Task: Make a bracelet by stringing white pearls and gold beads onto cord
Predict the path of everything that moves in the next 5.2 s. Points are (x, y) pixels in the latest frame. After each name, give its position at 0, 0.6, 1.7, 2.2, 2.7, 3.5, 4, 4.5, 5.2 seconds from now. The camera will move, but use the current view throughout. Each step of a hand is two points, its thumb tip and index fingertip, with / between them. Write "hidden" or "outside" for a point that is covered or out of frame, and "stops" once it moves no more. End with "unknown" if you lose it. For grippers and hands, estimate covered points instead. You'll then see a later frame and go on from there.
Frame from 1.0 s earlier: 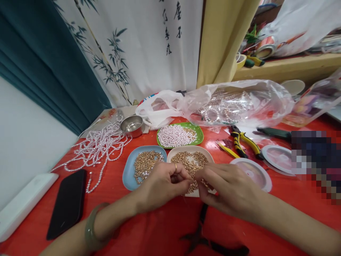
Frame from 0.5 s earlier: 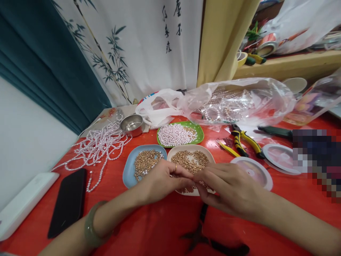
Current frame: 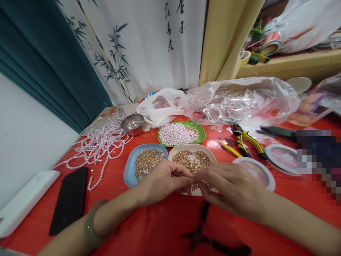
black-handled pliers: (202, 233) (202, 233) (202, 233) (202, 233) (202, 233) (220, 221) (241, 210) (232, 182) (229, 163)
clear cord with gold chain end: (194, 180) (195, 185) (197, 190) (197, 191) (206, 205) (206, 201) (201, 193) (205, 197) (207, 195)
left hand: (194, 182)/(195, 187) (192, 186)/(195, 192) (197, 186)/(191, 192) (199, 188)/(193, 194) (205, 202)/(201, 207) (206, 200)/(203, 204) (199, 189)/(198, 196) (202, 195)/(202, 204) (203, 197)/(204, 202)
right hand: (202, 180)/(198, 185) (207, 184)/(201, 191) (271, 148)/(265, 151) (253, 171)/(250, 170) (207, 241)/(205, 216) (229, 231)/(212, 198) (250, 216)/(237, 195) (242, 204)/(207, 191) (239, 192)/(222, 178)

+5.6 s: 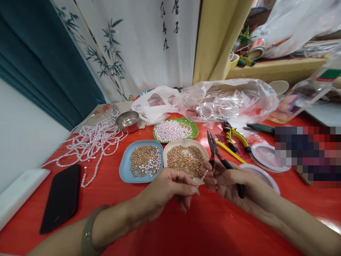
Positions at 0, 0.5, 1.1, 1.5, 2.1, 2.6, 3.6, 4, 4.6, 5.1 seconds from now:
black-handled pliers: (220, 158) (224, 155) (211, 182) (212, 181) (210, 182) (210, 181) (213, 181) (212, 181) (216, 181) (223, 152)
clear cord with gold chain end: (201, 181) (196, 181) (187, 167) (186, 167) (186, 168) (187, 169) (187, 170) (187, 169) (189, 169) (185, 168)
left hand: (198, 190)/(197, 195) (194, 181)/(193, 185) (187, 168)/(186, 173) (187, 168)/(186, 173) (187, 169)/(184, 172) (187, 169)/(185, 173) (188, 171)/(187, 175) (187, 171)/(186, 176) (187, 169)/(184, 175) (185, 168)/(185, 173)
right hand: (220, 182)/(211, 170) (219, 173)/(215, 168) (219, 190)/(207, 186) (218, 189)/(210, 185) (217, 191)/(205, 185) (218, 187)/(203, 174) (222, 183)/(202, 171) (222, 184)/(202, 175) (222, 186)/(203, 176) (222, 156)/(226, 146)

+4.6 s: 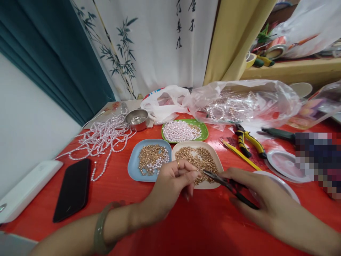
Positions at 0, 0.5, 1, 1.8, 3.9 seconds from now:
black-handled pliers: (230, 187) (236, 157) (227, 159) (240, 169) (240, 169)
yellow and black pliers: (246, 139) (246, 139) (246, 139) (246, 139) (261, 151)
clear cord with gold chain end: (201, 172) (197, 171) (198, 168) (167, 128) (230, 102)
left hand: (199, 173)/(196, 178) (197, 171)/(197, 176) (198, 167)/(201, 172) (168, 128)/(167, 128) (230, 106)/(236, 106)
right hand: (236, 193)/(215, 180) (234, 161)/(239, 151) (228, 166)/(225, 162) (313, 142)/(292, 139) (283, 144)/(265, 157)

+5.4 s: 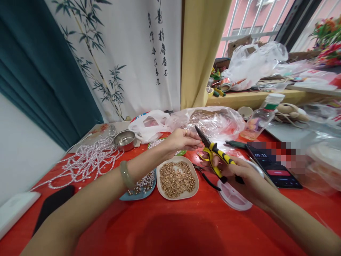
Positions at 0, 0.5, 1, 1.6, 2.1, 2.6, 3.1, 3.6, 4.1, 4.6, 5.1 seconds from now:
clear cord with gold chain end: (201, 143) (203, 144) (202, 145) (181, 127) (178, 109) (175, 141) (184, 148) (193, 156) (185, 178) (184, 185) (184, 185)
left hand: (201, 143)/(201, 141) (202, 144)/(202, 142) (199, 150)/(205, 147) (179, 129)/(181, 126) (174, 110)/(178, 104) (169, 136)/(170, 131) (153, 174)/(154, 172) (153, 166)/(155, 167) (176, 176)/(176, 170) (172, 176)/(172, 172) (174, 177)/(173, 174)
right hand: (222, 172)/(218, 167) (222, 174)/(221, 170) (220, 170)/(224, 168) (218, 157)/(219, 158) unknown

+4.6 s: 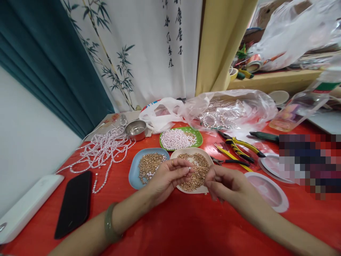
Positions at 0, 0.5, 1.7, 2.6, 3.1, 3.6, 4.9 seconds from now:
clear cord with gold chain end: (205, 181) (205, 181) (195, 186) (206, 170) (197, 179) stops
white pearl bead: (191, 169) (192, 171) (197, 179) (194, 172) stops
left hand: (191, 170)/(190, 166) (193, 172)/(191, 167) (200, 182)/(198, 180) (194, 172)/(191, 170) (195, 174)/(194, 174) (198, 176)/(196, 173) (199, 179)/(197, 171)
right hand: (206, 184)/(209, 189) (209, 185)/(209, 189) (194, 183)/(192, 176) (207, 168)/(208, 178) (193, 180)/(193, 182) (194, 178)/(194, 185) (196, 176)/(195, 176)

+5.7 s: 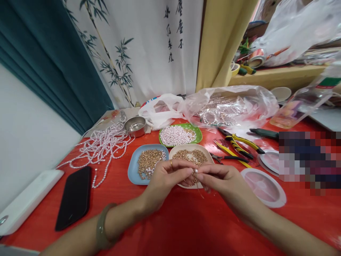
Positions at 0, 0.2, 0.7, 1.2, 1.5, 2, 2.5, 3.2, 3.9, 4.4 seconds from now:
clear cord with gold chain end: (198, 183) (195, 180) (194, 181) (200, 195) (200, 194) (203, 224) (201, 227) (209, 246) (204, 237) (206, 231)
white pearl bead: (196, 171) (195, 173) (194, 174) (200, 189) (202, 190) hidden hidden hidden (205, 223) (207, 216)
left hand: (193, 169)/(197, 168) (194, 171)/(196, 172) (195, 171)/(194, 174) (202, 187)/(201, 189) (201, 188)/(201, 191) (206, 216)/(206, 216) (197, 211)/(202, 217) (217, 174)/(221, 173) (182, 167)/(186, 169) (186, 169)/(187, 172)
right hand: (194, 174)/(194, 179) (193, 177)/(194, 180) (194, 171)/(193, 176) (200, 164)/(201, 172) (201, 164)/(204, 174) (217, 145)/(214, 149) (242, 126)/(242, 126) (217, 159)/(215, 156) (213, 149)/(213, 149) (214, 149)/(213, 150)

